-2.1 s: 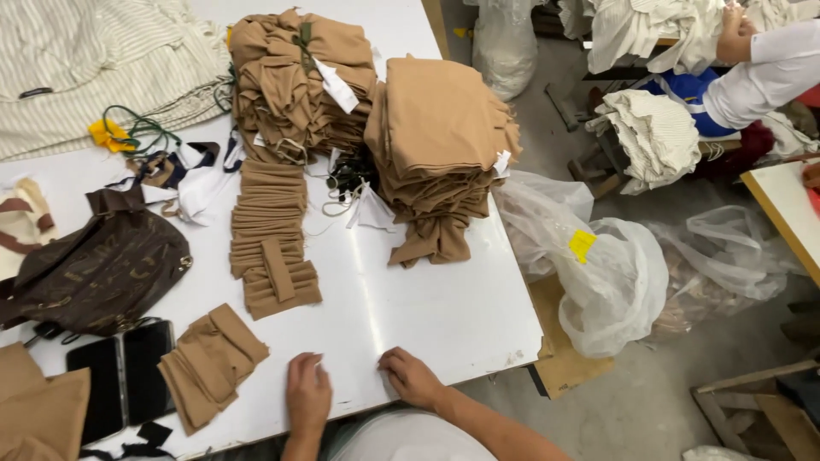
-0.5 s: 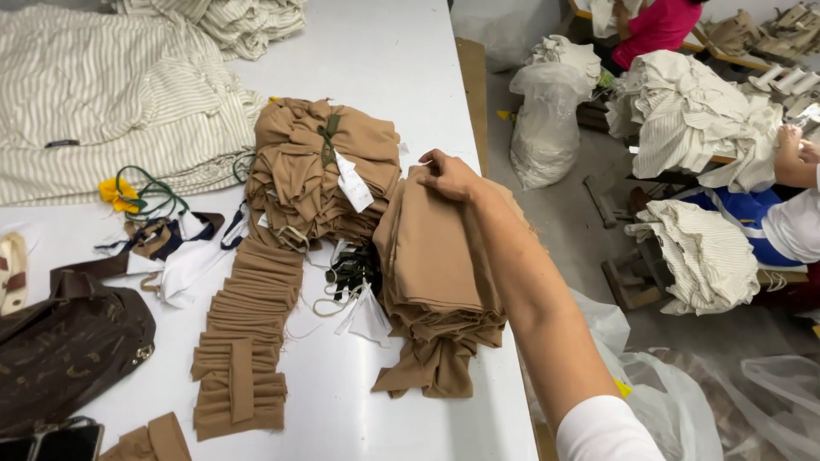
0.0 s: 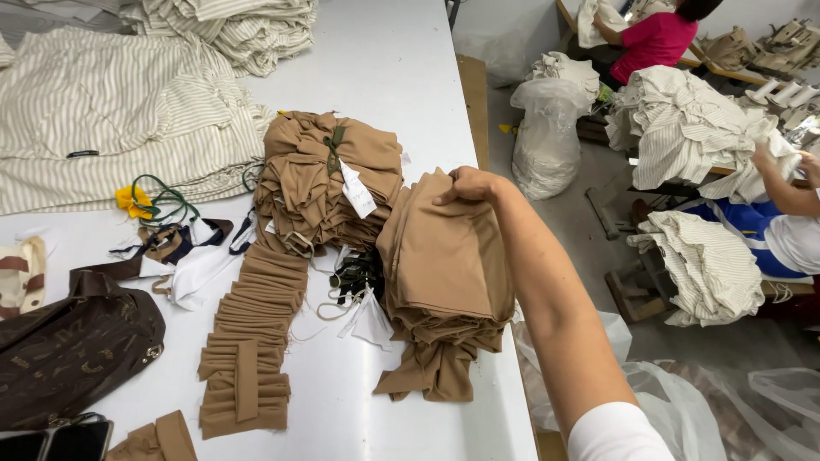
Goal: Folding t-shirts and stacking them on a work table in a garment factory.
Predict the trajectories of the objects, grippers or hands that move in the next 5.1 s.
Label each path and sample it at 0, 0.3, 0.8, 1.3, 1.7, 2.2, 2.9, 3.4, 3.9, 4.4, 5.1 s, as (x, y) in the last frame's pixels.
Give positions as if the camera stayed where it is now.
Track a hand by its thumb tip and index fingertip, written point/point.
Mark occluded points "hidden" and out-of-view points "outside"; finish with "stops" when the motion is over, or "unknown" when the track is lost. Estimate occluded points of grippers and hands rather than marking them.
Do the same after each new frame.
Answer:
tan t-shirt: (445, 250) (462, 245) (508, 421) (424, 455) (416, 435) (419, 445) outside outside outside outside outside
right hand: (442, 195)/(448, 183) (465, 197)/(465, 196) (497, 341)/(498, 342) outside outside outside outside/(484, 456) outside/(525, 444) (532, 452)/(543, 446) outside outside

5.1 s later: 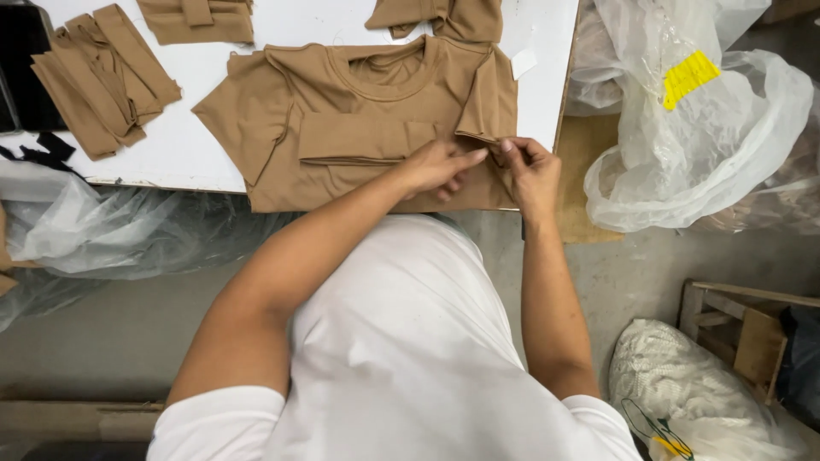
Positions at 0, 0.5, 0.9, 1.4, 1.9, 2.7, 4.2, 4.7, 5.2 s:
tan t-shirt: (374, 125) (378, 129) (377, 127) (378, 124) (377, 114) stops
left hand: (478, 157)/(465, 161) (481, 142)/(472, 138) (455, 102)/(460, 101) (482, 116)/(472, 112) (461, 88)/(459, 90) (453, 101)/(461, 91) (454, 81)/(439, 86) (438, 67)/(426, 81) (457, 116)/(459, 96)
right hand: (501, 142)/(497, 143) (510, 150)/(510, 148) (505, 157)/(502, 133) (504, 130)/(486, 119) (500, 122)/(486, 110) (518, 126)/(505, 103) (500, 111)/(478, 90) (483, 135)/(483, 130) (496, 107)/(472, 101)

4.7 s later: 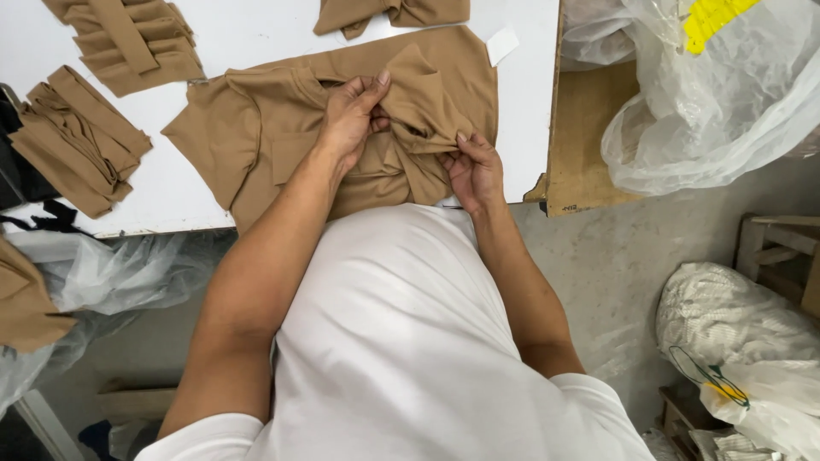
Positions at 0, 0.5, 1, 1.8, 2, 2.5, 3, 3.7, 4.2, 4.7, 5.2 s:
tan t-shirt: (333, 134) (338, 130) (339, 128) (347, 129) (351, 130) (341, 140) (337, 141) (332, 155) stops
left hand: (387, 75)/(380, 91) (424, 120)/(424, 95) (428, 139)/(423, 95) (341, 84)/(333, 64) (337, 83)/(328, 64) (332, 78)/(315, 62) (342, 75)/(323, 52) (287, 180)/(249, 146) (220, 194)/(198, 173) outside outside
right hand: (457, 135)/(457, 129) (469, 100)/(443, 94) (475, 104)/(438, 98) (565, 87)/(577, 69) (481, 105)/(491, 85) (442, 204)/(465, 177) (489, 209)/(494, 206) (414, 177)/(443, 123) (385, 195)/(399, 152) (390, 192)/(409, 150) (403, 191)/(411, 153)

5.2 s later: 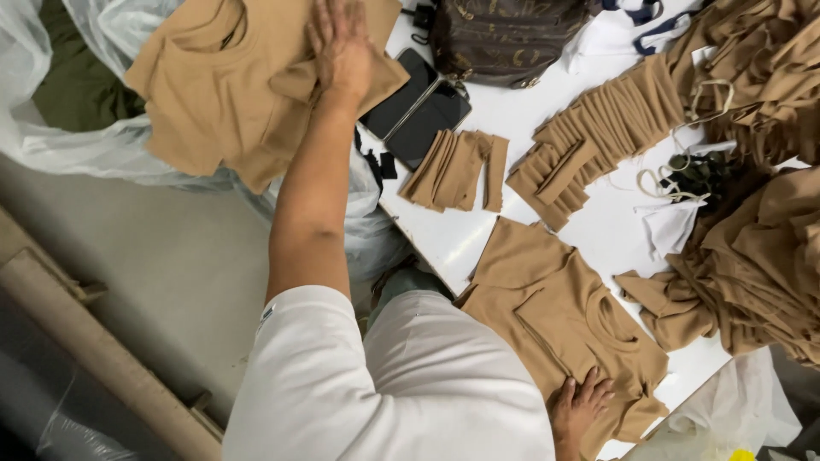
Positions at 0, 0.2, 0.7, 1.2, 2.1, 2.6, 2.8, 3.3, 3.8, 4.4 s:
tan t-shirt: (256, 83) (258, 70) (251, 80) (261, 86) (268, 81) (336, 102) stops
left hand: (361, 37)/(354, 1) (350, 20)/outside (363, 13)/(361, 10) (320, 79)/(329, 70) (436, 26)/(428, 16) (466, 192)/(473, 186) (521, 271)/(529, 262) (519, 309)/(536, 280) (503, 256)/(504, 238) (484, 178)/(471, 171)
right hand: (570, 380)/(599, 368) (569, 378)/(598, 366) (575, 377)/(605, 368) (570, 381)/(594, 367) (577, 376)/(606, 366) (584, 370)/(611, 360) (588, 373)/(613, 366) (652, 368)/(663, 364) (603, 354)/(626, 342) (580, 372)/(612, 359)

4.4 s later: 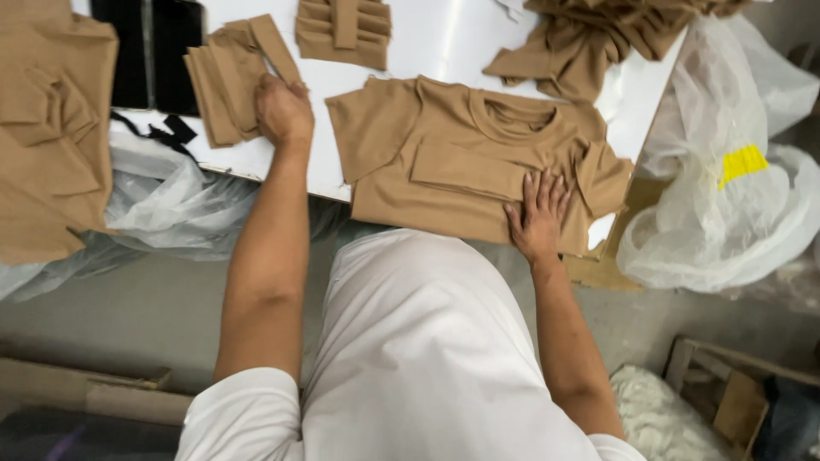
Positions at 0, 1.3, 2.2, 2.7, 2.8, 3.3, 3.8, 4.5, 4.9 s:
tan t-shirt: (477, 160) (489, 163) (493, 162) (488, 160) (490, 159) (494, 162) (494, 157) (499, 158) (494, 164)
narrow tan fabric cuff: (278, 51) (278, 51) (278, 51) (278, 51) (278, 51) (294, 67) (423, 151) (340, 113) (301, 115)
left hand: (297, 83)/(278, 86) (427, 134)/(414, 132) (375, 116)/(372, 135) (373, 122)/(367, 140) (363, 119)/(357, 134) (301, 88)/(295, 94) (400, 151)/(394, 142) (339, 123)/(330, 113) (310, 124)/(297, 112)
right hand: (507, 203)/(529, 172) (417, 158)/(428, 140) (431, 144)/(426, 141) (437, 146)/(413, 142) (439, 146)/(414, 143) (440, 141)/(417, 142) (436, 145)/(413, 148) (424, 137)/(412, 144) (364, 180)/(351, 161)

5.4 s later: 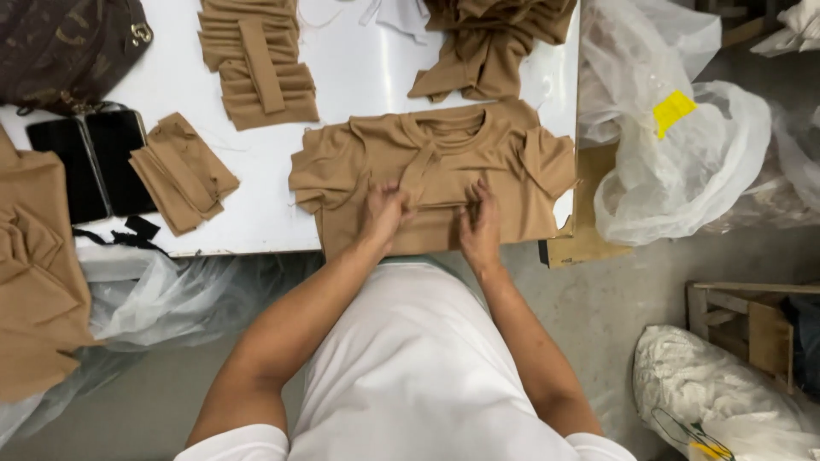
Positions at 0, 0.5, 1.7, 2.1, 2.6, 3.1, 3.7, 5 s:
narrow tan fabric cuff: (205, 156) (197, 162) (236, 128) (432, 173) (432, 183) (432, 183) (384, 153) (416, 188)
left hand: (406, 194)/(397, 183) (221, 195)/(200, 191) (216, 123)/(220, 112) (428, 193)/(431, 185) (429, 182)/(415, 150) (434, 169)/(403, 156) (371, 141)/(362, 139) (308, 184)/(292, 173)
right hand: (462, 206)/(472, 185) (436, 213)/(460, 179) (497, 216)/(519, 195) (541, 213)/(569, 202) (530, 201)/(538, 191) (509, 186)/(527, 171) (500, 169)/(504, 174) (526, 190)/(557, 183)

